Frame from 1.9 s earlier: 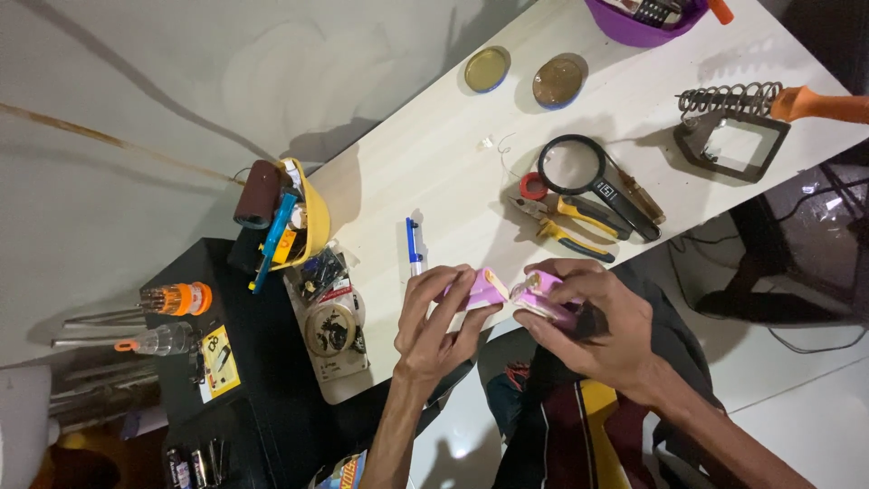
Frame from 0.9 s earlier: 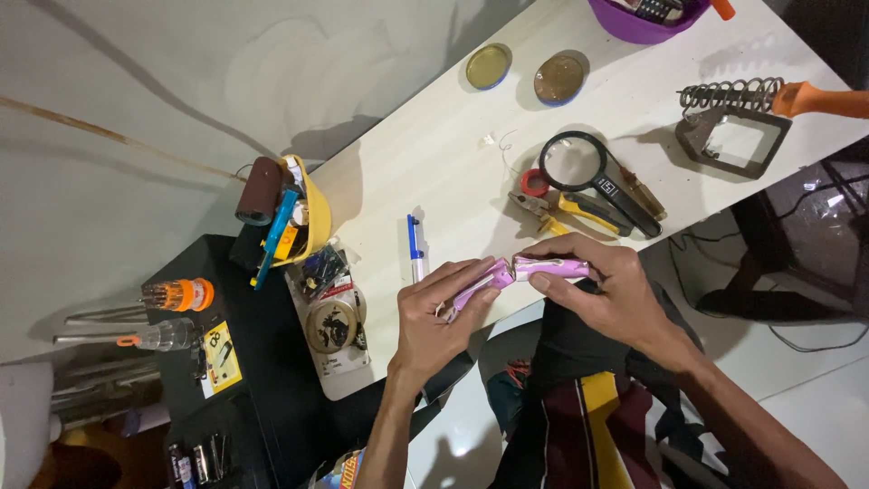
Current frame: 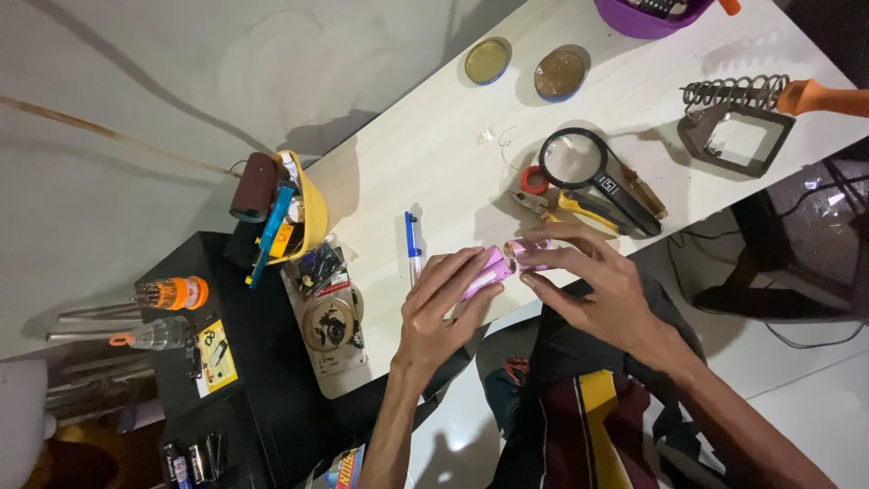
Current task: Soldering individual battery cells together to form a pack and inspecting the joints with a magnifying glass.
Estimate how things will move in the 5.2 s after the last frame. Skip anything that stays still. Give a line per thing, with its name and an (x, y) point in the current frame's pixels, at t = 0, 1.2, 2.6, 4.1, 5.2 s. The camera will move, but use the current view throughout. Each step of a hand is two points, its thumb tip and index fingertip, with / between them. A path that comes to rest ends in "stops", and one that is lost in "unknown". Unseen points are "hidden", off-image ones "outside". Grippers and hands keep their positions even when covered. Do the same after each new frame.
pink battery cell pack: (505, 261) (497, 260) (462, 274) (452, 289) (452, 275)
left hand: (502, 283)/(488, 254) (486, 275)/(477, 256) (478, 297)/(443, 241) (457, 310)/(436, 282) (424, 271)/(442, 268)
right hand: (522, 275)/(519, 258) (515, 272)/(507, 234) (483, 275)/(470, 251) (491, 279)/(473, 255) (482, 278)/(478, 265)

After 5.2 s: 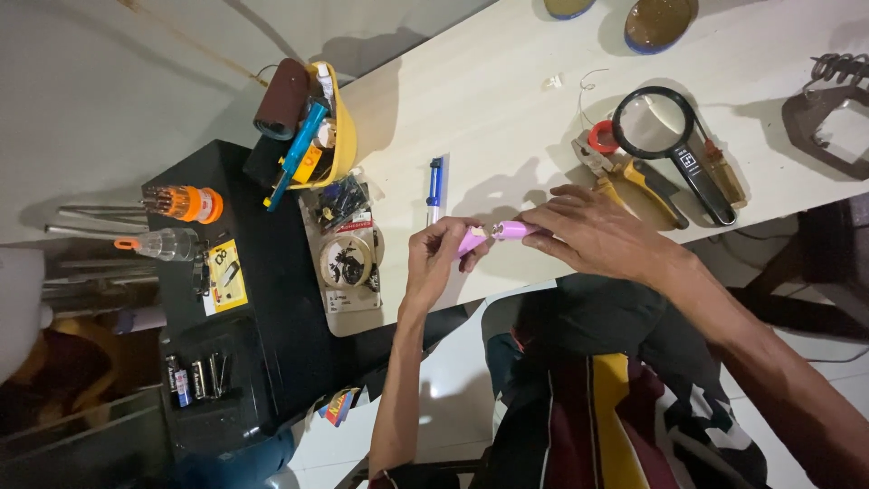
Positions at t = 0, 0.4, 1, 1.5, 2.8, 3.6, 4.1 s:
left hand: (465, 224)/(483, 224) (472, 232)/(487, 225) (491, 253)/(485, 226) (485, 253)/(477, 228) (475, 246)/(474, 229) stops
right hand: (528, 242)/(525, 228) (524, 239)/(523, 227) (516, 237)/(513, 223) (517, 236)/(507, 227) (520, 236)/(524, 237) (517, 236)/(520, 226) (519, 237)/(517, 225)

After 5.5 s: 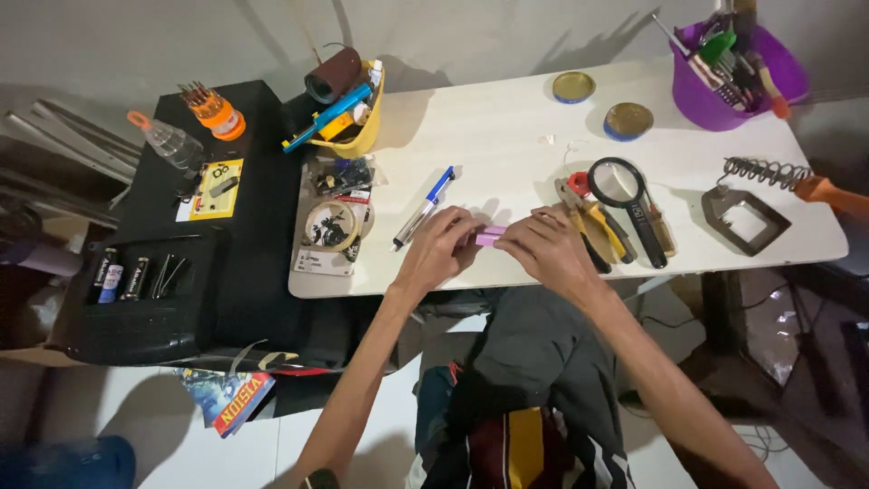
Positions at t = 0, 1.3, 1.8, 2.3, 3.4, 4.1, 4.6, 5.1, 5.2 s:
pink battery cell pack: (490, 236) (511, 246) (514, 245) (509, 244) (502, 243) (484, 242) (491, 246) (500, 245) (501, 245)
left hand: (475, 242)/(481, 225) (499, 264)/(491, 231) (495, 261)/(492, 234) (487, 255)/(485, 239) (484, 257)/(477, 217) (457, 254)/(459, 226) (454, 249)/(459, 228) (452, 240)/(462, 231) (450, 238)/(463, 232)
right hand: (496, 243)/(502, 241) (532, 212)/(531, 201) (543, 244)/(541, 237) (529, 250)/(525, 246) (523, 272)/(524, 241) (490, 258)/(488, 234) (477, 260)/(478, 236) (469, 249)/(473, 243) (469, 248)/(472, 242)

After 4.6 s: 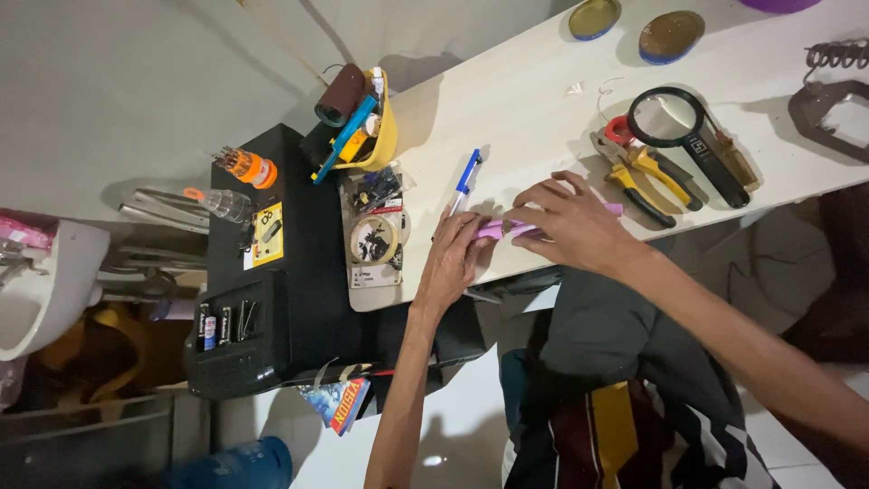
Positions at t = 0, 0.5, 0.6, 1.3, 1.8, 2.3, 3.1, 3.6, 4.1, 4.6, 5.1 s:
pink battery cell pack: (527, 227) (535, 224) (536, 224) (533, 222) (542, 220) stops
small screwdriver with amber handle: (729, 155) (729, 155) (729, 155) (729, 155) (729, 155) (729, 155) (731, 148) (762, 158) (713, 212) (683, 228) (562, 261)
left hand: (488, 239)/(489, 216) (481, 232)/(491, 219) (479, 230)/(492, 221) (472, 226)/(486, 231) (471, 224)/(490, 221) (470, 227)/(487, 222) (476, 231)/(491, 227) (479, 233)/(494, 223) (478, 232)/(492, 233) (477, 231)/(493, 231) (469, 228)/(487, 220)
right hand: (515, 245)/(511, 219) (504, 235)/(506, 228) (503, 234)/(506, 227) (503, 232)/(502, 224) (506, 276)/(503, 269) (522, 273)/(524, 269) (727, 177)/(726, 159) (762, 187)/(758, 176) (719, 240)/(723, 215) (685, 243)/(675, 211) (561, 282)/(556, 254)

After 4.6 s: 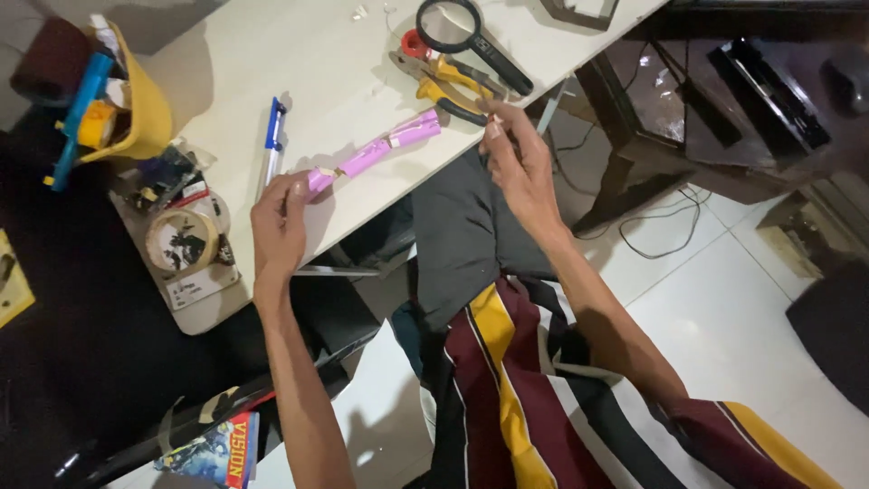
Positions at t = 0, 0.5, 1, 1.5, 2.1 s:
small screwdriver with amber handle: (494, 120) (403, 188) (370, 198) (362, 193) (358, 192)
right hand: (498, 125)/(481, 100) (407, 204)/(392, 178) (379, 211)/(359, 186) (368, 210)/(351, 188) (363, 211)/(345, 178)

